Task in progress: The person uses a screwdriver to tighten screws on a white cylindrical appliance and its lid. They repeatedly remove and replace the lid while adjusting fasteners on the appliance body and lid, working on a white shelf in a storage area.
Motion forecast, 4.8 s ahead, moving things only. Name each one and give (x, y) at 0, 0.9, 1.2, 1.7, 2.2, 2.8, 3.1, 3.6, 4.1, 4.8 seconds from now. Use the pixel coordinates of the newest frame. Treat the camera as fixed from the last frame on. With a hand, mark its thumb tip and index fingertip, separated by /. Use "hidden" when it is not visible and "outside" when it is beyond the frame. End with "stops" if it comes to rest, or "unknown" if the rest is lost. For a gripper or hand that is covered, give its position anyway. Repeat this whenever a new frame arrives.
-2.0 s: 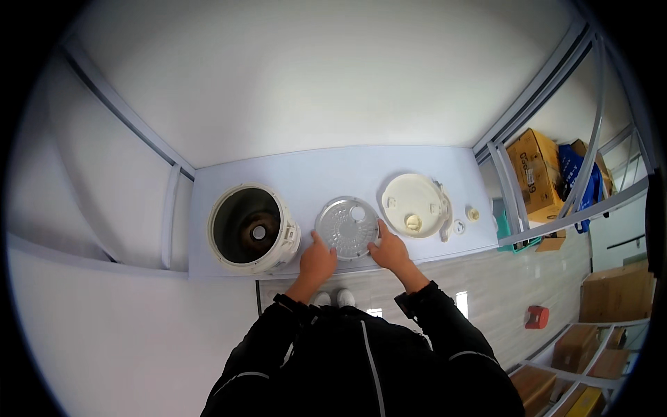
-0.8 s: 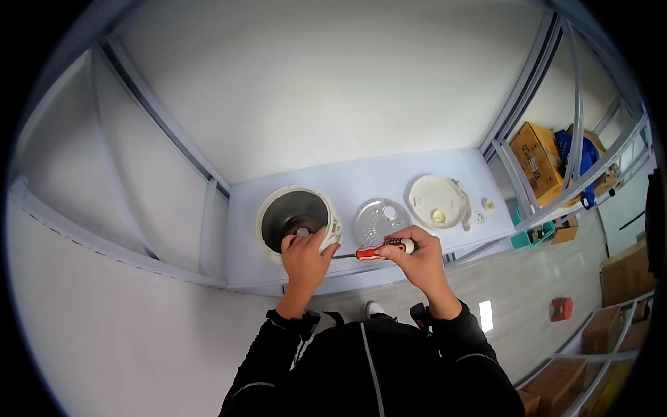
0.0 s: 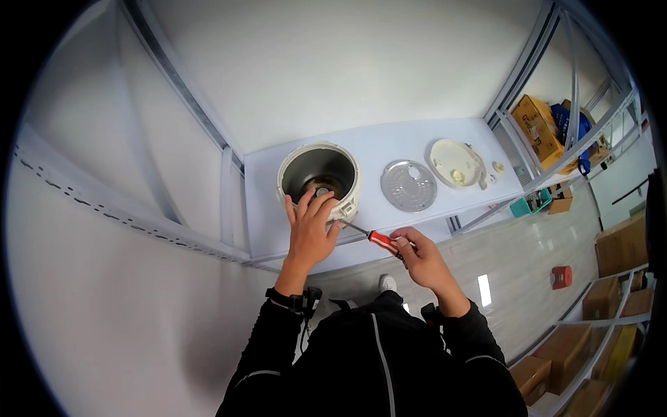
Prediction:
left hand: (340, 223)/(335, 203) (349, 222)/(330, 203) (350, 223)/(331, 203) (353, 227)/(331, 203) (362, 240)/(360, 246) (374, 246)/(381, 244) (373, 247)/(378, 250) (376, 250)/(380, 252) (377, 251)/(382, 244) (376, 249)/(379, 241)
right hand: (398, 239)/(393, 238) (399, 244)/(391, 243) (393, 247)/(381, 255) (382, 265)/(387, 245) (385, 276)/(381, 250) (386, 265)/(386, 254) (383, 271)/(395, 242) (380, 277)/(389, 249) stops

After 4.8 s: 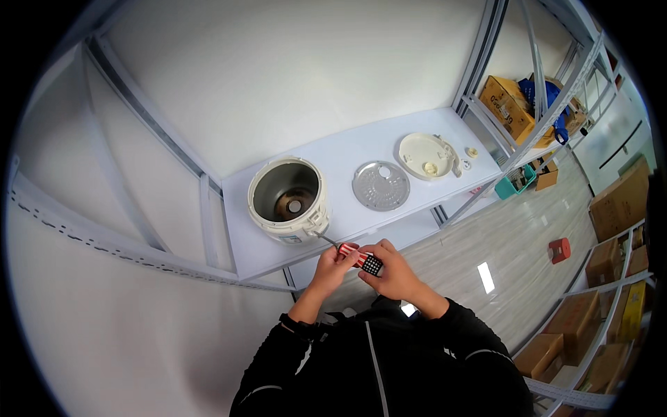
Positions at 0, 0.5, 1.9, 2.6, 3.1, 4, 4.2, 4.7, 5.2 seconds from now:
left hand: (355, 253)/(358, 244) (364, 258)/(364, 244) (356, 253)/(355, 238) (320, 227)/(335, 229) (318, 225)/(333, 228) (319, 226)/(333, 224) (318, 226)/(332, 225) (319, 227)/(330, 228) (320, 227)/(332, 223)

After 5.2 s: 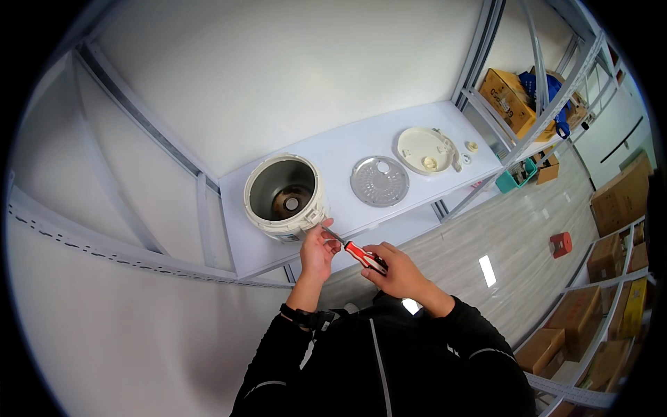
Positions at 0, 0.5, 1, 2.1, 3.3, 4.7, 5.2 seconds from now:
screwdriver with stars-and-stripes handle: (355, 252) (358, 257) (368, 258) (343, 206) (416, 205) (342, 209) (334, 207)
small translucent plastic cover: hidden hidden hidden hidden (376, 223) (330, 231) hidden
left hand: (318, 225)/(330, 220) (322, 229)/(332, 223) (311, 231)/(322, 229) (313, 237)/(301, 237) (367, 253)/(371, 251) (324, 239)/(297, 227) (316, 231)/(296, 214)
right hand: (363, 273)/(364, 250) (368, 279)/(365, 254) (370, 273)/(370, 263) (337, 225)/(327, 208) (386, 216)/(389, 207) (337, 221)/(337, 215) (329, 217)/(330, 212)

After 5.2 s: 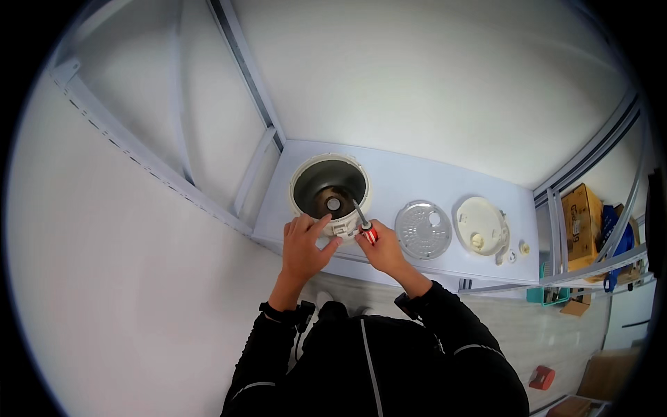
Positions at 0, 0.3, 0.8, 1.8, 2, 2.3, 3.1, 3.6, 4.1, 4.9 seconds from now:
screwdriver with stars-and-stripes handle: (368, 229) (368, 231) (367, 232) (356, 229) (356, 226) (356, 225) (371, 245) (378, 269) (381, 278) (396, 269)
left hand: (337, 241)/(329, 217) (340, 242)/(333, 219) (339, 243)/(333, 221) (339, 241)/(331, 220) (340, 241)/(333, 221) (339, 240)/(332, 220) (315, 234)/(319, 220) (334, 253)/(336, 251) (338, 258)/(342, 250) (353, 247)/(361, 240)
right hand: (357, 236)/(362, 232) (356, 236)/(359, 231) (356, 238)/(359, 232) (347, 237)/(349, 217) (348, 237)/(349, 215) (348, 235)/(349, 215) (361, 258)/(363, 243) (371, 283)/(371, 267) (376, 291)/(374, 275) (391, 286)/(388, 270)

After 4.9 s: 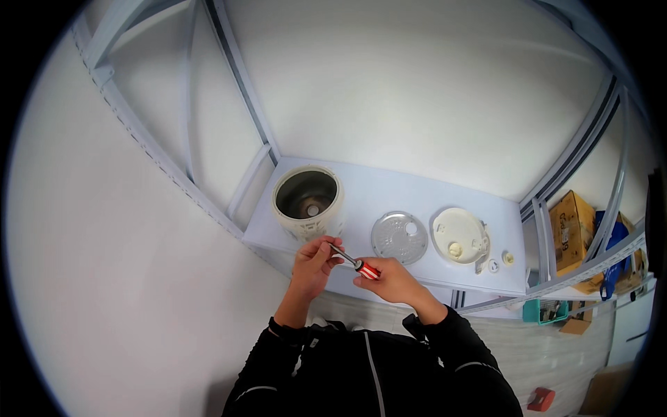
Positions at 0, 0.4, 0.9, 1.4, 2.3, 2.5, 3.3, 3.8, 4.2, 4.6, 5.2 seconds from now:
screwdriver with stars-and-stripes handle: (363, 267) (363, 262) (348, 266) (337, 270) stops
left hand: (323, 244)/(331, 239) (327, 236)/(333, 233) (316, 243)/(325, 245) (321, 240)/(327, 241) (324, 241)/(331, 242) (326, 242)/(333, 243) (328, 249)/(334, 249) (332, 247)/(340, 251) (335, 247)/(339, 254) (334, 248)/(331, 261) (336, 251)/(337, 259)
right hand: (357, 282)/(356, 268) (366, 276)/(360, 253) (354, 280)/(349, 254) (338, 290)/(336, 266) (325, 287)/(333, 265) (324, 285)/(337, 266) (326, 295)/(340, 271) (340, 284)/(351, 272) (328, 289)/(340, 269) (325, 292)/(335, 270) (324, 292)/(336, 273)

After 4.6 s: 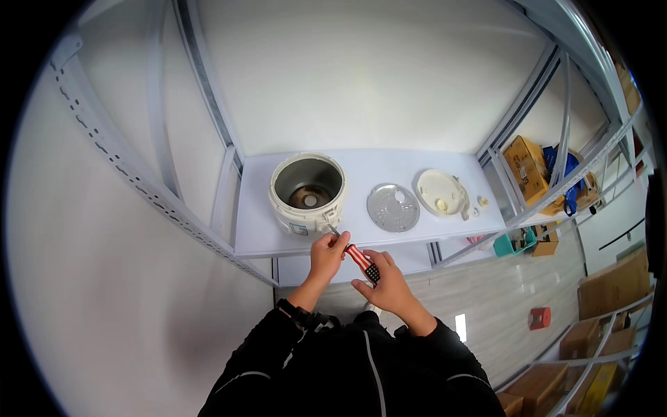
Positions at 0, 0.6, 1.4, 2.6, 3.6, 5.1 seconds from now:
white rice cooker body: (308, 194) (308, 194) (308, 194) (308, 194) (308, 194) (327, 198)
screwdriver with stars-and-stripes handle: (354, 253) (355, 253) (355, 254) (353, 254) (350, 255) (382, 258)
left hand: (346, 232)/(345, 246) (348, 235)/(349, 243) (343, 234)/(350, 239) (340, 232)/(347, 237) (339, 234)/(345, 240) (345, 240)/(339, 221)
right hand: (360, 276)/(364, 251) (360, 276)/(364, 254) (362, 267)/(363, 255) (365, 264)/(362, 258) (354, 273)/(357, 256) (376, 270)/(386, 263)

